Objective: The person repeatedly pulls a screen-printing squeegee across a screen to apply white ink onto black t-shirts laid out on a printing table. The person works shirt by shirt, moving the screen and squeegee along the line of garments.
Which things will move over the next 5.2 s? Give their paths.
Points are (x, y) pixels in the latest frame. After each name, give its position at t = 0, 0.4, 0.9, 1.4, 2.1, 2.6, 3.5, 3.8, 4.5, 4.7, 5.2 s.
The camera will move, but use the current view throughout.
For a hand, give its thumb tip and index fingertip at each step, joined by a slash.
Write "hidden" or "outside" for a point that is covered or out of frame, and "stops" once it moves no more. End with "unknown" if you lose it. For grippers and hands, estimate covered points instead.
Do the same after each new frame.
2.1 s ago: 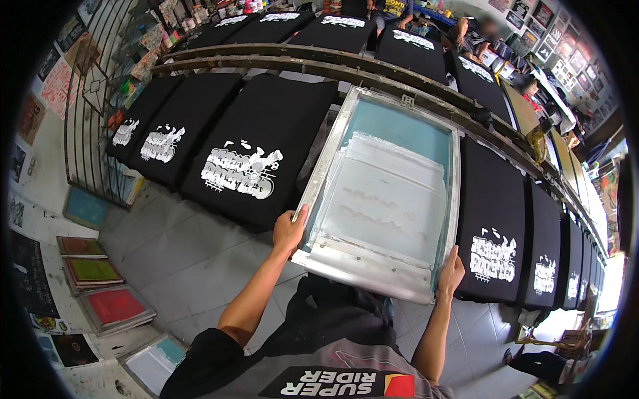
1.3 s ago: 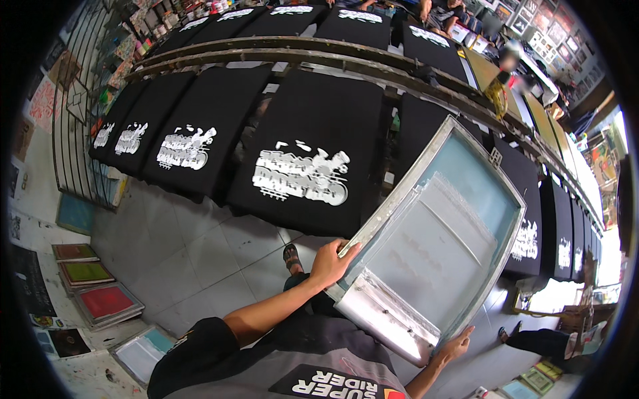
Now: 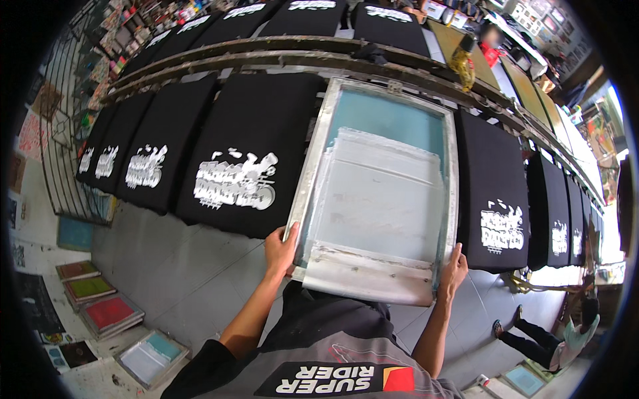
metal squeegee: (368, 276) (378, 267) (383, 263) (379, 266) (379, 259) (382, 244) (394, 230) (399, 153) (388, 259) (390, 257) (393, 205)
left hand: (297, 223)/(293, 229) (305, 214)/(301, 221) (309, 215)/(304, 221) (310, 217)/(305, 217) (308, 233)/(302, 222) (348, 254)/(356, 228) (343, 222)/(354, 215) (358, 146)/(360, 138) (339, 257)/(351, 245) (339, 257)/(349, 246) (346, 202)/(356, 190)
right hand: (460, 245)/(449, 255) (465, 235)/(454, 245) (465, 229)/(457, 237) (462, 229)/(452, 237) (415, 283)/(413, 266) (425, 256)/(421, 241) (440, 240)/(440, 233) (440, 164)/(439, 158) (433, 264)/(433, 255) (436, 266)/(434, 256) (434, 218)/(434, 202)

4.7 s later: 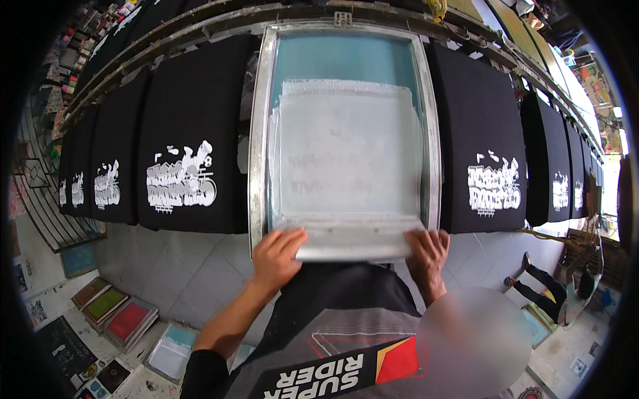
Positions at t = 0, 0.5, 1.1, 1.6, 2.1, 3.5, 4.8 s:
aluminium printing screen with blue mesh: (345, 140) (345, 140) (345, 140) (347, 142) (346, 141) (485, 190) (480, 155)
metal squeegee: (353, 242) (353, 177) (351, 241) (346, 248) (348, 248) (470, 278) (489, 239)
left hand: (294, 248)/(303, 236) (295, 181)/(303, 166) (294, 249)/(305, 235) (277, 239)/(259, 227) (251, 216)/(251, 240) (435, 244)/(418, 246) (443, 213)/(431, 219)
right hand: (412, 246)/(408, 235) (408, 186)/(406, 169) (408, 252)/(399, 235) (417, 252)/(432, 232) (448, 215)/(441, 216) (529, 257)/(518, 266) (534, 207)/(527, 213)

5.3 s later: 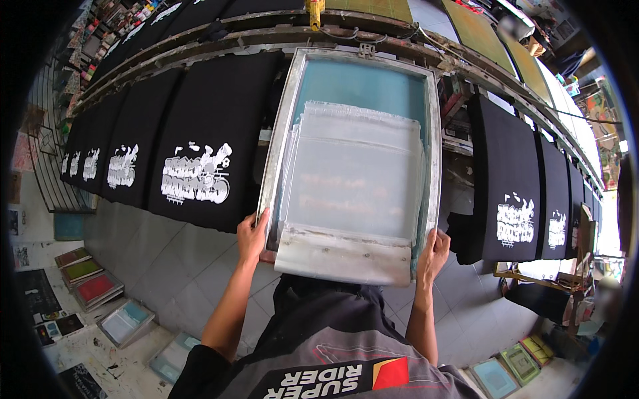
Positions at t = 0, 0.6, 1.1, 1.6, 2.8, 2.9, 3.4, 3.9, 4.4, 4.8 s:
metal squeegee: (343, 257) (346, 255) (349, 241) (353, 238) (364, 131) (365, 134) (350, 255) (345, 264) (351, 242) (346, 271)
left hand: (268, 209)/(265, 212) (297, 242)/(284, 226) (304, 241)/(309, 226) (305, 240)/(308, 226) (318, 128)/(320, 121) (318, 128)/(319, 120) (296, 245)/(308, 236) (296, 257)/(304, 248) (294, 238)/(307, 227) (289, 265)/(301, 254)
right hand: (433, 230)/(434, 231) (387, 278)/(384, 261) (394, 256)/(394, 241) (404, 252)/(406, 241) (415, 145)/(413, 138) (415, 146)/(412, 138) (400, 258)/(400, 253) (398, 271)/(397, 262) (403, 249)/(402, 241) (396, 277)/(396, 268)

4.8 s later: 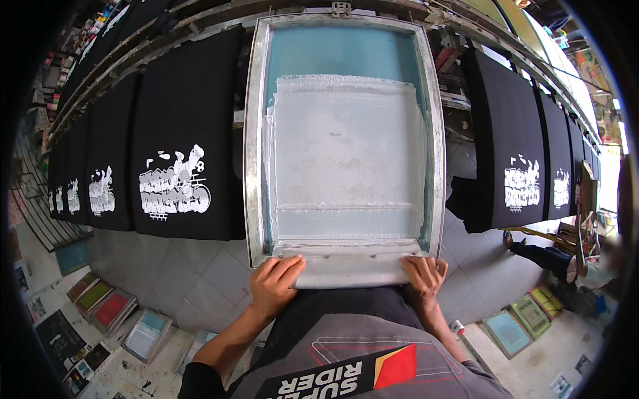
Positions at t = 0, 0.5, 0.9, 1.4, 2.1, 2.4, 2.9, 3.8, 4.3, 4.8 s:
aluminium printing screen with blue mesh: (344, 138) (344, 138) (344, 138) (344, 138) (347, 140) (346, 140) (442, 185) (503, 210) (506, 163) (503, 149)
metal squeegee: (352, 268) (353, 186) (362, 127) (350, 258) (350, 252) (351, 251) (415, 293) (482, 291) (507, 247) (513, 229)
left hand: (291, 271)/(302, 259) (287, 193)/(302, 178) (305, 141)/(286, 127) (305, 268)/(308, 253) (244, 221)/(250, 240) (246, 209)/(252, 224) (366, 250)/(349, 247) (468, 261)/(449, 262) (480, 219)/(464, 224) (483, 204)/(468, 209)
right hand: (406, 267)/(405, 258) (414, 195)/(409, 183) (415, 139)/(420, 124) (402, 270)/(397, 253) (445, 211)/(444, 214) (449, 203)/(445, 206) (496, 270)/(483, 273) (532, 272)/(522, 272) (547, 220)/(539, 223) (548, 200)/(540, 203)

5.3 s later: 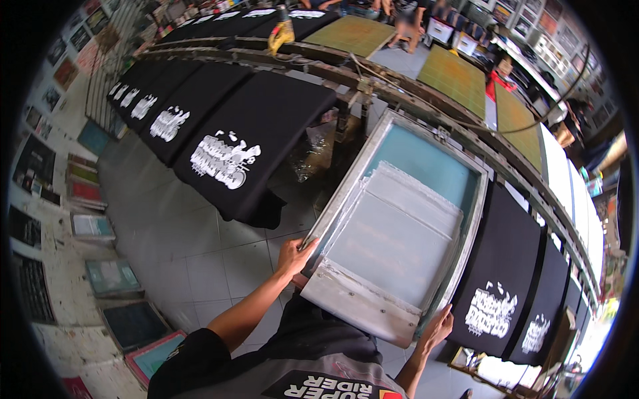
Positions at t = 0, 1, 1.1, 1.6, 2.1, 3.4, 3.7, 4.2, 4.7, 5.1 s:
left hand: (318, 239)/(312, 247) (335, 203)/(319, 205) (336, 203)/(319, 203) (338, 204)/(322, 204) (357, 174)/(344, 175) (359, 175)/(343, 188) (359, 174)/(343, 186) stops
right hand: (448, 305)/(444, 308) (456, 264)/(469, 262) (456, 264)/(468, 261) (457, 260)/(467, 258) (478, 234)/(465, 250) stops

